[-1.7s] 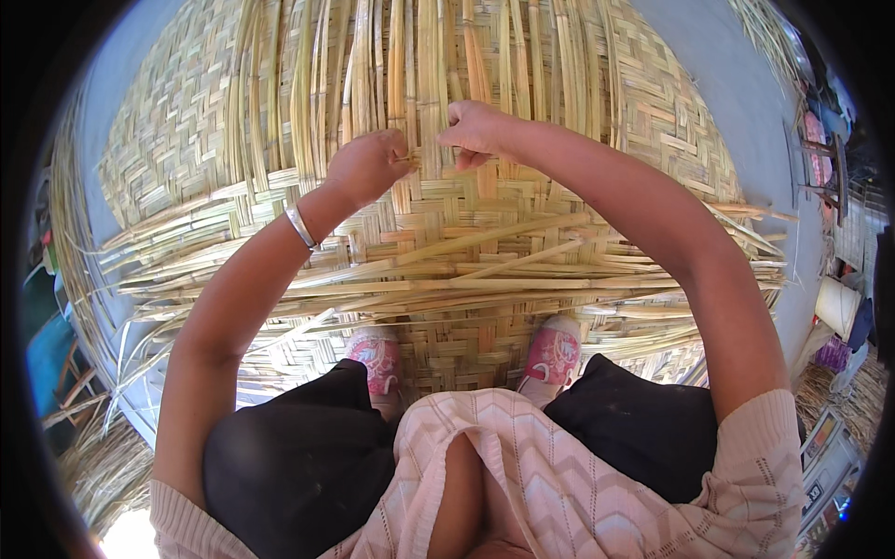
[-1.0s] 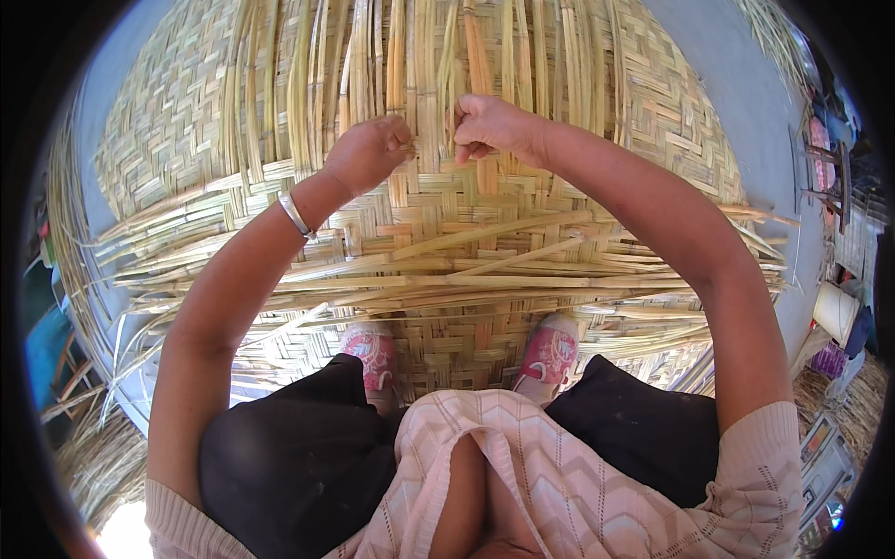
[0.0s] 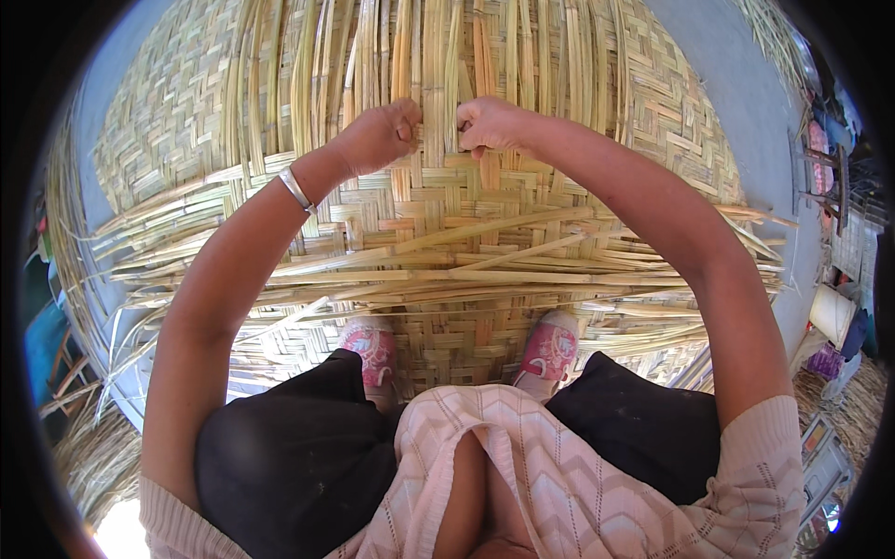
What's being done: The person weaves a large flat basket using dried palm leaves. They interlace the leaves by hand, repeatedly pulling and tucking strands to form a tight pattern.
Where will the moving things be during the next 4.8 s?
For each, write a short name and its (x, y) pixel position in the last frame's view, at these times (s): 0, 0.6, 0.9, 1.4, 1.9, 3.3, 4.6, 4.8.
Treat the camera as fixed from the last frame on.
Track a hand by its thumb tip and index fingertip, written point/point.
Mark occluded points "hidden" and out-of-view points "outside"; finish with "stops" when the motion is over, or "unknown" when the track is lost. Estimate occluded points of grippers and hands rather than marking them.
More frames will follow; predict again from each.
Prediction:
pale yellow palm leaf strips: hidden hidden hidden (660, 177) (697, 196) (711, 186) (713, 211) (706, 214)
left hand: (413, 146)/(415, 126) (413, 153)/(416, 137) (417, 146)/(413, 139) (409, 143)/(406, 136) (403, 144)/(407, 139) (593, 142)/(586, 140) (591, 151)/(588, 146) (588, 150)/(589, 147)
right hand: (463, 148)/(456, 143) (464, 149)/(460, 145) (464, 149)/(460, 146) (539, 152)/(529, 140) (658, 172)/(649, 172) (670, 153)/(655, 146) (664, 176)/(641, 175) (667, 182)/(648, 178)

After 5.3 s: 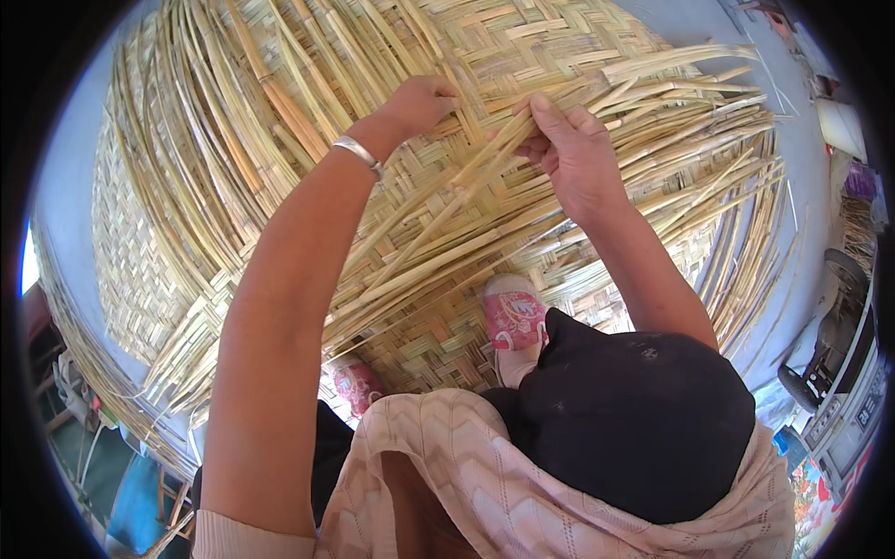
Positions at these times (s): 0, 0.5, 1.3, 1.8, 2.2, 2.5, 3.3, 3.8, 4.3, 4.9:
pale yellow palm leaf strips: (580, 87) (492, 49) (474, 18) (486, 5) (481, 14) (479, 18) (504, 15) (589, 4) (547, 9) (561, 58)
bunch of partly woven palm strands: (399, 42) (399, 42) (399, 42) (399, 42) outside outside outside outside outside (393, 14)
left hand: (456, 101)/(454, 99) (387, 150)/(385, 131) (368, 80)/(357, 81) (343, 40)/(334, 44) (448, 60)/(441, 64) (434, 67)/(429, 71) (436, 39)/(434, 50) (412, 13)/(440, 36) (423, 53)/(424, 68) (412, 126)/(399, 142)
right hand: (539, 100)/(514, 105) (472, 50)/(466, 58) (454, 21)/(447, 32) (466, 10)/(451, 20) (467, 12)/(452, 25) (464, 17)/(451, 28) (491, 11)/(478, 19) outside/(534, 1) (511, 14)/(504, 20) (508, 77)/(512, 87)

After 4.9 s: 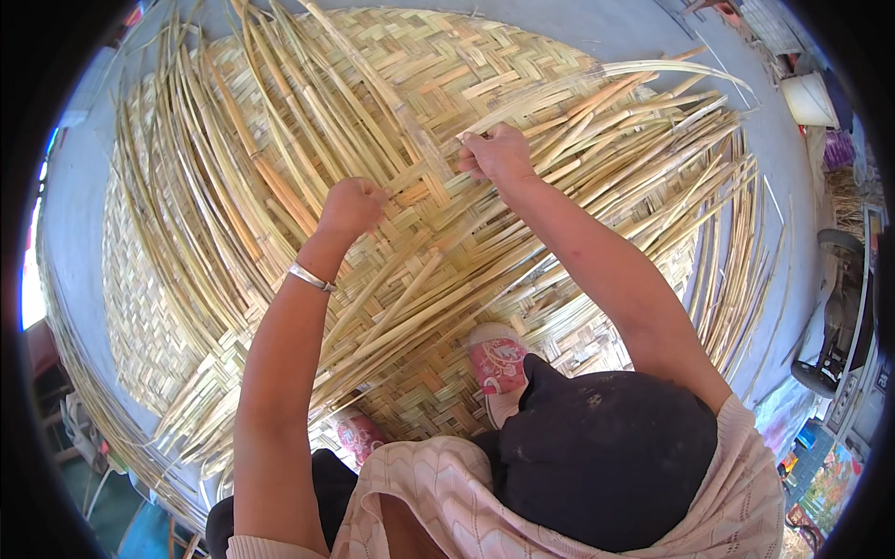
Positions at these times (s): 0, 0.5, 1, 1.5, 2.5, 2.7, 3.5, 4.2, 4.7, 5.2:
pale yellow palm leaf strips: (510, 112) (496, 127) (480, 140) (481, 138) (487, 132) (502, 124) (518, 129) (474, 154) stops
long flat dried palm leaf strip: hidden hidden hidden hidden hidden hidden hidden (418, 314) (425, 311) (435, 266)
left hand: (389, 193)/(379, 209) (382, 200)/(379, 209) (357, 171)/(354, 163) (361, 159)/(360, 162) (364, 203)/(363, 195) (366, 207)/(362, 197) (408, 210)/(394, 183) (357, 298)/(354, 284) (344, 368)/(338, 356) (307, 369)/(295, 380)
right hand: (468, 137)/(474, 146) (438, 167)/(440, 172) (399, 178)/(401, 177) (400, 172)/(401, 172) (399, 177)/(393, 174) (429, 144)/(422, 140) (465, 141)/(467, 140) (443, 242)/(447, 247) (439, 317)/(438, 333) (441, 258)/(428, 258)

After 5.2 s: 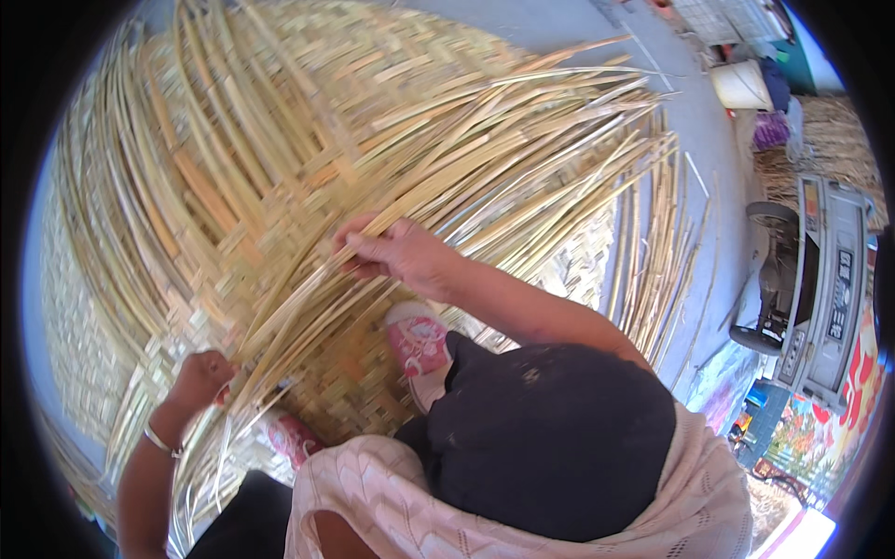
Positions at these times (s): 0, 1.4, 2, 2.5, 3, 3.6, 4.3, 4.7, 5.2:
long flat dried palm leaf strip: (350, 249) (246, 267) (345, 178) (179, 162) (172, 179) (161, 198) (173, 193) (178, 193) (184, 202)
bunch of partly woven palm strands: (273, 91) (273, 91) (273, 91) (273, 91) (244, 124) (216, 140) stops
left hand: (235, 367)/(225, 380) (145, 320)/(143, 293) (281, 258)/(295, 229) (216, 219)/(214, 207) (184, 213)/(190, 203) (172, 214)/(181, 208) (185, 212)/(191, 201) (187, 198)/(199, 195) (189, 209)/(206, 209)
right hand: (353, 234)/(341, 237) (339, 175)/(330, 175) (432, 78)/(427, 78) (247, 145)/(247, 114) (256, 155)/(262, 160) (206, 236)/(209, 234) (208, 227)/(204, 229) (209, 201)/(209, 193) (225, 140)/(231, 134)

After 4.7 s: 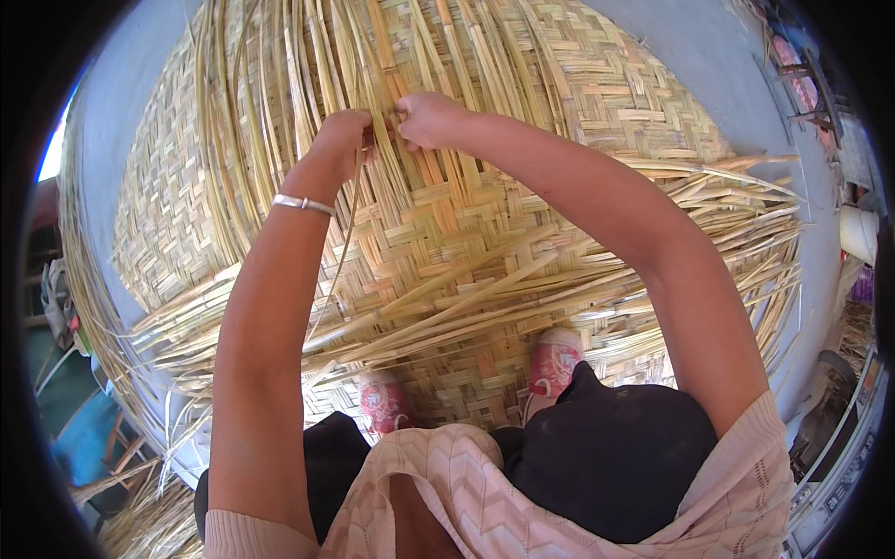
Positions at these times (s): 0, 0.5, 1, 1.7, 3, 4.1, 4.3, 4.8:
long flat dried palm leaf strip: (359, 105) (366, 118) (349, 115) (370, 90) (569, 120) (558, 120) (564, 127) (588, 138)
bunch of partly woven palm strands: (454, 70) (457, 77) (465, 71) (445, 34) (481, 59) stops
left hand: (370, 116)/(384, 118) (371, 129)/(391, 139) (356, 125)/(374, 129) (377, 127)/(393, 120) (365, 191)/(356, 199) (371, 173)/(358, 181) (378, 175)/(359, 186) (400, 190)/(393, 177)
right hand: (398, 131)/(396, 123) (450, 80)/(452, 76) (447, 80)/(462, 87) (449, 55)/(434, 58) (551, 124)/(544, 137) (537, 121)/(556, 122) (549, 126)/(567, 128) (550, 139)/(566, 137)

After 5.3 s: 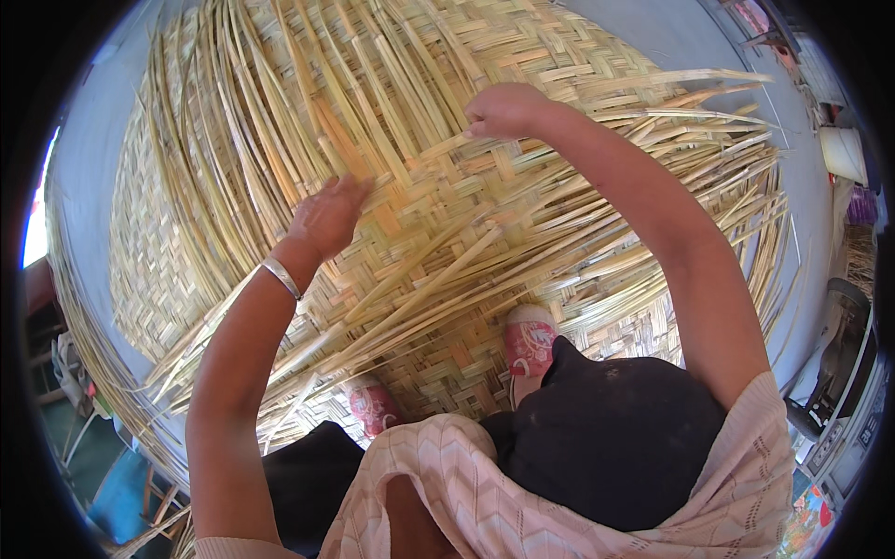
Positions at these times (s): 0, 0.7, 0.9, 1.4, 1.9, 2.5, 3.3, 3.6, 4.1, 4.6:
long flat dried palm leaf strip: (524, 115) (566, 69) (570, 108) hidden hidden hidden hidden hidden hidden hidden
short flat dried palm leaf strip: hidden hidden hidden (379, 43) (386, 43) (414, 21) (440, 9) (476, 8) (620, 69) (618, 84)
bunch of partly woven palm strands: (394, 77) (394, 77) (394, 77) (411, 47) (413, 48) (417, 54) (391, 34) (396, 32) (396, 45) (410, 63)
left hand: (356, 213)/(368, 184) (464, 134)/(454, 137) (452, 123)/(440, 129) (422, 116)/(414, 132) (428, 123)/(427, 131) (440, 104)/(434, 108) (442, 88)/(432, 84) (442, 89)/(433, 83) (438, 86)/(431, 92) (442, 164)/(427, 142)
right hand: (469, 133)/(491, 126) (494, 101)/(484, 96) (472, 100)/(464, 96) (414, 87)/(428, 84) (419, 84)/(418, 85) (430, 48)/(426, 43) outside (468, 9)/(470, 20) (559, 75)/(556, 76) (553, 89)/(551, 94)

